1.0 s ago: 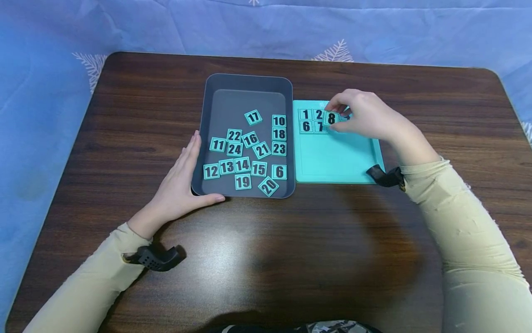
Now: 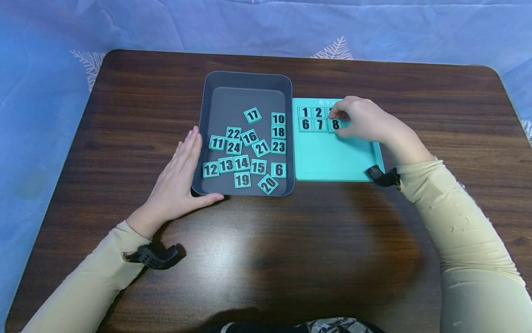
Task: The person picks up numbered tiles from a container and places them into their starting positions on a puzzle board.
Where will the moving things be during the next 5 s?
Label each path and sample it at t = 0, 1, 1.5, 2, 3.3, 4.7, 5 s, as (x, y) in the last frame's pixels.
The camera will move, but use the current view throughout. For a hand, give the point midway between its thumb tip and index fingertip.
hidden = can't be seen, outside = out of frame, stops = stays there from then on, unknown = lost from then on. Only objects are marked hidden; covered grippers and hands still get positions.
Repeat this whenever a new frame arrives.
teal number 9 tile: (278, 169) (278, 169) (278, 169) (278, 169) (277, 169) (272, 166) (287, 138)
right hand: (341, 125) (339, 126) (332, 125) (285, 164) (280, 170) (276, 167) (293, 140)

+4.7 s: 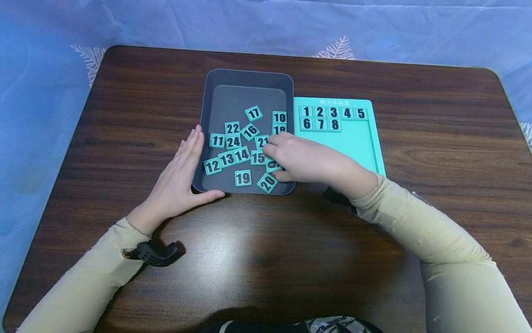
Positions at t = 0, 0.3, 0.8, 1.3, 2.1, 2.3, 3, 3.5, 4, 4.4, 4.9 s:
teal number 9 tile: (274, 165) (289, 137) (353, 120) (350, 125) stops
right hand: (277, 165) (294, 139) (357, 121) (357, 124) (361, 128) (359, 126) (341, 124) (287, 149) (278, 152) (283, 147) (294, 132)

